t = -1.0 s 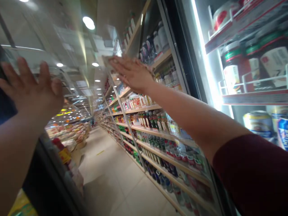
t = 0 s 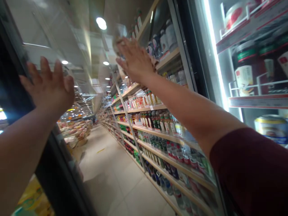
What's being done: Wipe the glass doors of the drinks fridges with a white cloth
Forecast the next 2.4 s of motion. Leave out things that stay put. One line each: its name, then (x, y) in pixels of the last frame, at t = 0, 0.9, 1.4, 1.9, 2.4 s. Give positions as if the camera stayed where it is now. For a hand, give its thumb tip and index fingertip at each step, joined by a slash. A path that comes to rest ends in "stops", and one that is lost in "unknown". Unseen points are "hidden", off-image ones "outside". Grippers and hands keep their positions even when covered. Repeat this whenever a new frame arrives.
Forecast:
white cloth: (133, 54) (129, 61) (142, 60) (129, 65) (131, 55)
right hand: (122, 58)/(121, 43) (119, 67)/(112, 54) (130, 62)/(131, 48) (117, 72)/(112, 56) (118, 59)/(114, 42)

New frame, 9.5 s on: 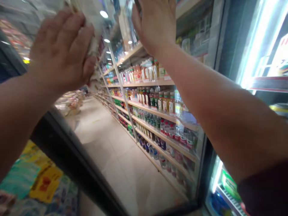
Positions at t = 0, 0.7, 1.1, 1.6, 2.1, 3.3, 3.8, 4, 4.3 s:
white cloth: (81, 36) (76, 38) (91, 47) (82, 56) (63, 64) (111, 112) (142, 111) (150, 111) hidden
left hand: (92, 53)/(89, 26) (93, 56)/(90, 23) (100, 62)/(95, 28) (100, 74)/(94, 45) (88, 71)/(61, 39) (127, 123)/(116, 105) unknown
right hand: (141, 32)/(146, 14) (130, 14)/outside (129, 8)/outside (129, 13)/outside (130, 11)/outside unknown

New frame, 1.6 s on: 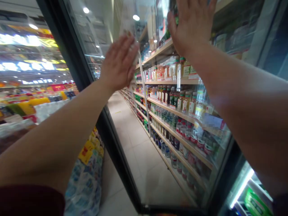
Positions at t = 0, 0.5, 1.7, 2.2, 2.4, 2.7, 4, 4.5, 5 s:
white cloth: (126, 55) (113, 62) (141, 102) (166, 105) (173, 106) hidden (146, 105) (130, 95) (129, 81)
left hand: (136, 70)/(135, 46) (127, 68)/(114, 43) (151, 113)/(145, 96) unknown

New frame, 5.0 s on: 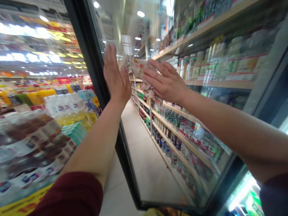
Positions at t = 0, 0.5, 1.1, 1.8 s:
white cloth: (145, 77) (161, 58) (163, 61) (202, 42)
left hand: (128, 68)/(120, 45) (136, 71)/(127, 54) (134, 72)/(126, 54) (134, 67)/(129, 45)
right hand: (153, 86)/(139, 76) (157, 76)/(149, 66) (157, 78)/(156, 58) (188, 52)/(196, 27)

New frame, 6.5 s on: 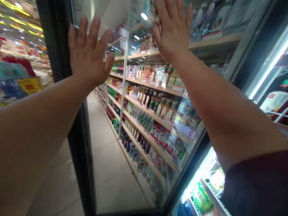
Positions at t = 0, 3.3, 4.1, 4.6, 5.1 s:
white cloth: (160, 13) hidden (175, 65) (198, 97) (182, 105)

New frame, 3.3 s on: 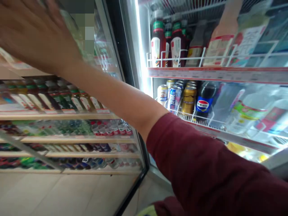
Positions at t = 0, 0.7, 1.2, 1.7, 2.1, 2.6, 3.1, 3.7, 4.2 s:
white cloth: hidden outside (80, 72) (69, 94) (106, 121) (118, 131) (116, 116) (93, 119) (96, 108)

